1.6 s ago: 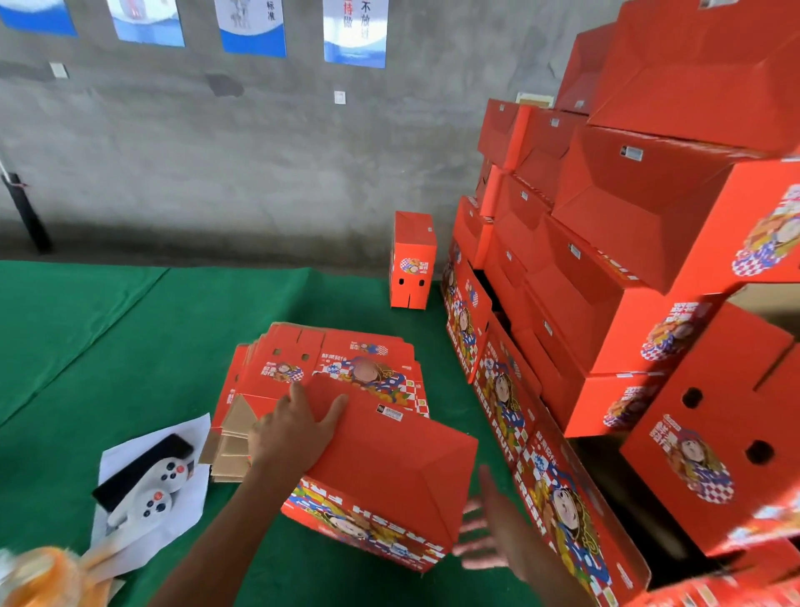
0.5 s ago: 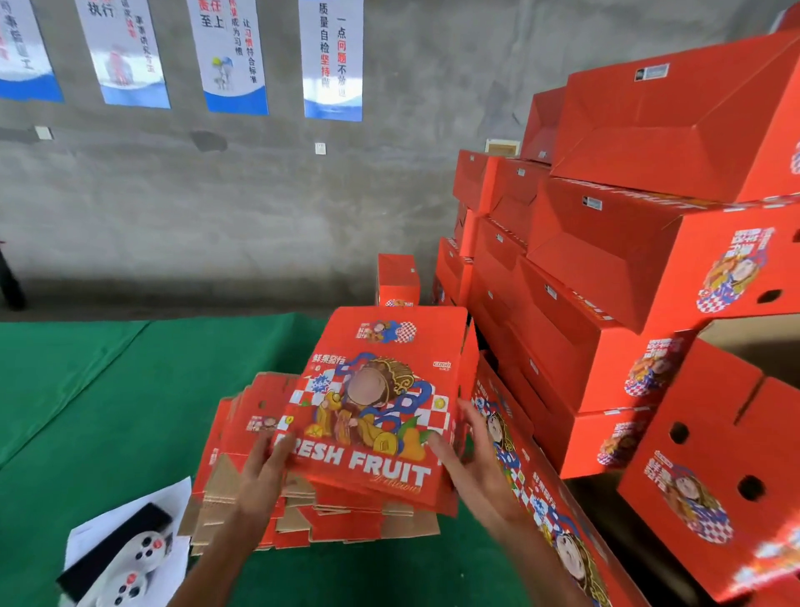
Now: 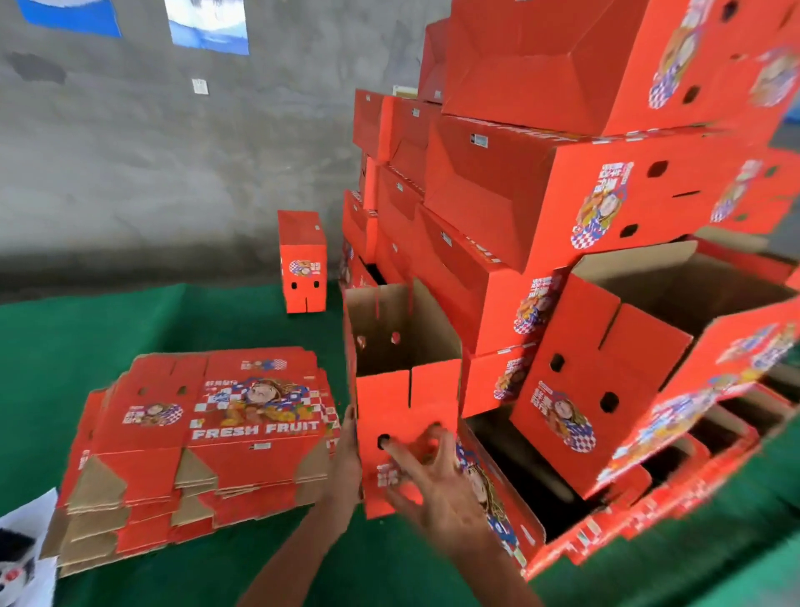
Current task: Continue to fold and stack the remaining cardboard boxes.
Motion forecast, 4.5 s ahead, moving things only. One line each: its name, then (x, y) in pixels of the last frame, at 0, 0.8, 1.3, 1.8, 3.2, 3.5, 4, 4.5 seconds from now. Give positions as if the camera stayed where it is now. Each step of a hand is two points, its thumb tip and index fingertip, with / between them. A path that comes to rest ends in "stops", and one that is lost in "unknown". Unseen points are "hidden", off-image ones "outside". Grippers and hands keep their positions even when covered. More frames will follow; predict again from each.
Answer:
red cardboard fruit box: (402, 394) (381, 355) (373, 355) (357, 381) stops
red cardboard fruit box: (212, 413) (212, 413) (212, 413) (212, 413) (192, 390) (219, 428) (241, 497) (230, 520)
left hand: (359, 415)/(377, 419) (374, 386)/(361, 380) (339, 400)/(334, 397) (335, 440)/(325, 417) (14, 362)/(3, 416) outside unknown
right hand: (382, 493)/(381, 439) (369, 462)/(377, 427) (352, 450)/(359, 420) (356, 457)/(359, 440) (290, 338)/(274, 331) (283, 313)/(283, 306) (306, 384)/(301, 388) (302, 378)/(295, 386)

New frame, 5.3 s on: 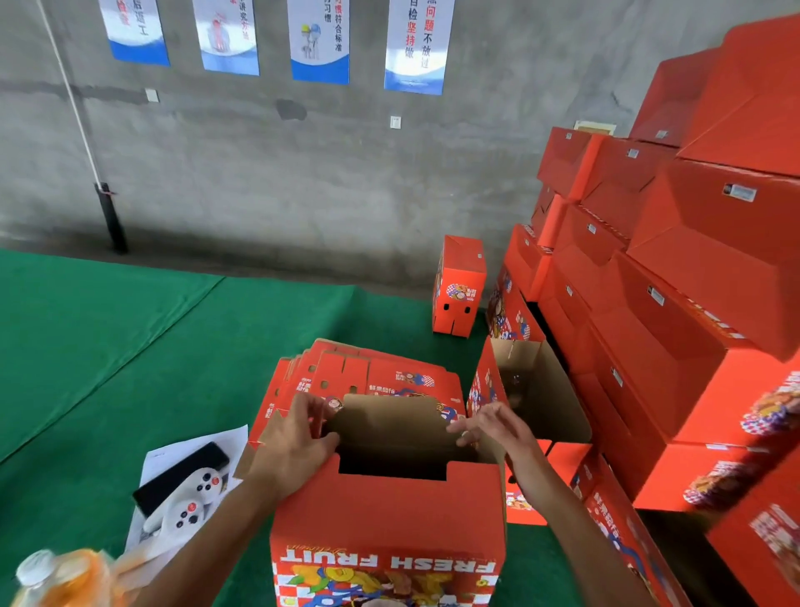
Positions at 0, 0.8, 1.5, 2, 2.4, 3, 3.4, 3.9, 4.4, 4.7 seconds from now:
red cardboard fruit box: (390, 513) (388, 517) (394, 537) (396, 543) (395, 548) (383, 545) (356, 429) (412, 389) (407, 339) (404, 313)
left hand: (332, 439)/(324, 414) (296, 450)/(308, 387) (341, 470)/(340, 399) (386, 488)/(364, 423) (384, 460)/(350, 429) (364, 458)/(333, 433) (278, 380)/(271, 387) (341, 420)/(374, 418) (351, 441)/(329, 410) (346, 427)/(318, 407)
right hand: (467, 416)/(474, 433) (468, 432)/(457, 405) (453, 465)/(443, 440) (419, 486)/(439, 436) (497, 447)/(475, 487) (480, 501)/(478, 558) (440, 390)/(437, 390) (390, 477)/(394, 432) (384, 400)/(395, 367) (385, 359)/(392, 327)

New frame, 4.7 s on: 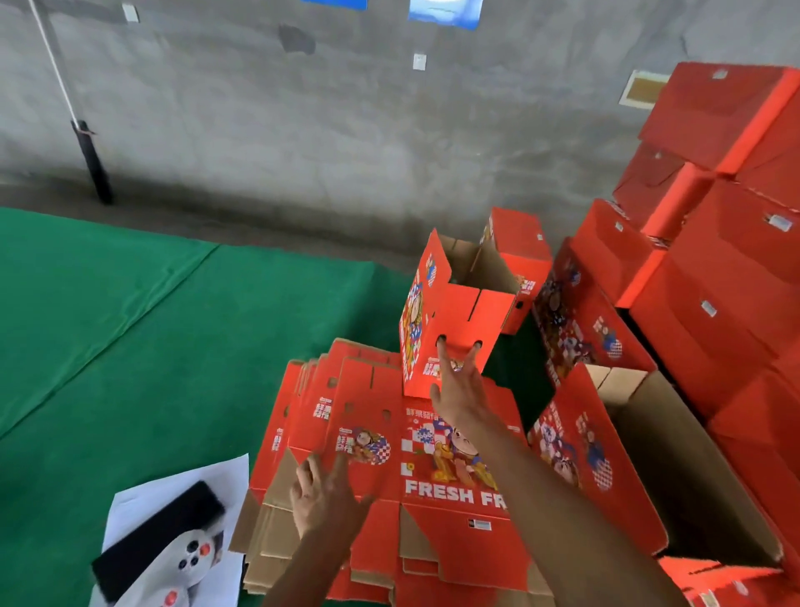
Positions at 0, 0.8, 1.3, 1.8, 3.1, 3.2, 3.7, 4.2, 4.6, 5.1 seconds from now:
red cardboard fruit box: (452, 313) (452, 296) (444, 296) stops
red cardboard fruit box: (431, 457) (431, 457) (431, 457) (428, 479) outside outside outside outside outside outside
left hand: (384, 483)/(344, 447) (372, 467)/(317, 434) (371, 467)/(322, 436) (372, 490)/(313, 456) (313, 556)/outside (290, 544)/outside outside outside outside/(324, 580) (331, 593)/(313, 504)
right hand: (433, 381)/(444, 337) (427, 325)/(443, 314) (414, 368)/(424, 363) (479, 545)/(540, 529) (616, 538)/(593, 483) (668, 600)/(634, 462) outside outside/(479, 555) (509, 606)/(579, 509) outside

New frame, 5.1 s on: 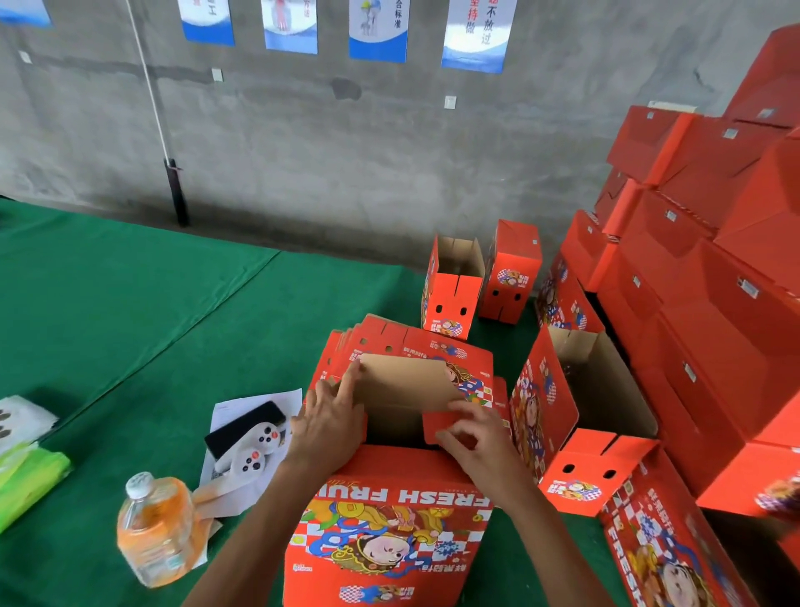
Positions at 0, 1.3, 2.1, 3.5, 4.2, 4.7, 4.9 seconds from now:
red cardboard fruit box: (390, 488) (385, 499) (344, 483) (639, 324) stops
left hand: (357, 401)/(349, 359) (430, 471)/(434, 412) (443, 380)/(438, 372) (626, 386)/(612, 328) (379, 439)/(355, 390) (379, 421)/(364, 384) (367, 401)/(360, 377)
right hand: (437, 431)/(439, 428) (474, 476)/(471, 526) (441, 426)/(433, 443) (648, 394)/(654, 361) (475, 458)/(484, 456) (475, 445)/(479, 447) (479, 427)/(492, 416)

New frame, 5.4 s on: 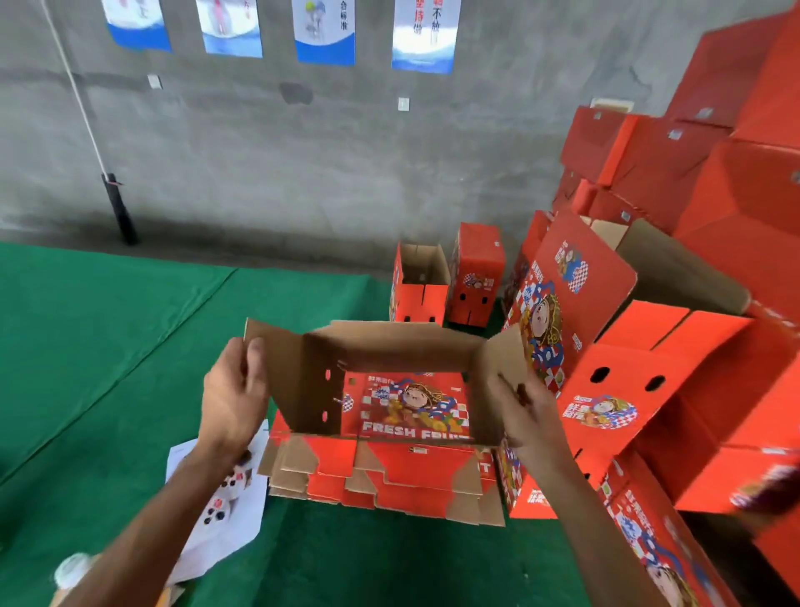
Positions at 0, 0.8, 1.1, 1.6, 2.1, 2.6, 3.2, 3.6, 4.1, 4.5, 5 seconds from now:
red cardboard fruit box: (390, 388) (431, 503) (418, 512) (406, 497) (414, 515) (412, 526) (404, 539) (403, 540) (332, 361) (323, 266) (356, 242)
left hand: (257, 342)/(252, 373) (303, 431)/(315, 418) (274, 432)/(299, 406) (317, 446)/(301, 400) (358, 450)/(379, 415) (405, 479)/(385, 412) (390, 433)/(352, 410) (385, 429)/(356, 410) (270, 319)/(252, 325) (281, 292)/(287, 303) (353, 290)/(343, 272)
right hand: (489, 378)/(484, 361) (509, 448)/(510, 450) (511, 434)/(505, 437) (498, 425)/(493, 428) (469, 469)/(495, 404) (450, 481)/(451, 436) (511, 458)/(483, 524) (497, 490)/(479, 560) (415, 316)/(420, 333) (321, 298)/(324, 262) (356, 287)/(353, 270)

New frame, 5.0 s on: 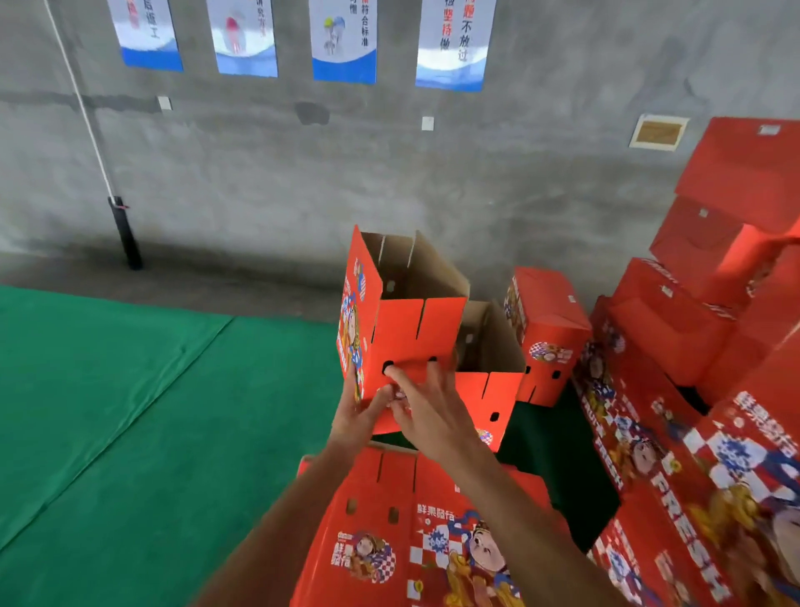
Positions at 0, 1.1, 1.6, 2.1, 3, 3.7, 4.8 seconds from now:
red cardboard fruit box: (398, 325) (466, 377) stops
red cardboard fruit box: (431, 538) (433, 555) (448, 570) (446, 583) outside outside outside
left hand: (389, 392)/(373, 360) (429, 604)/(416, 546) outside outside outside outside outside
right hand: (395, 394)/(390, 363) outside/(454, 596) outside outside outside outside outside

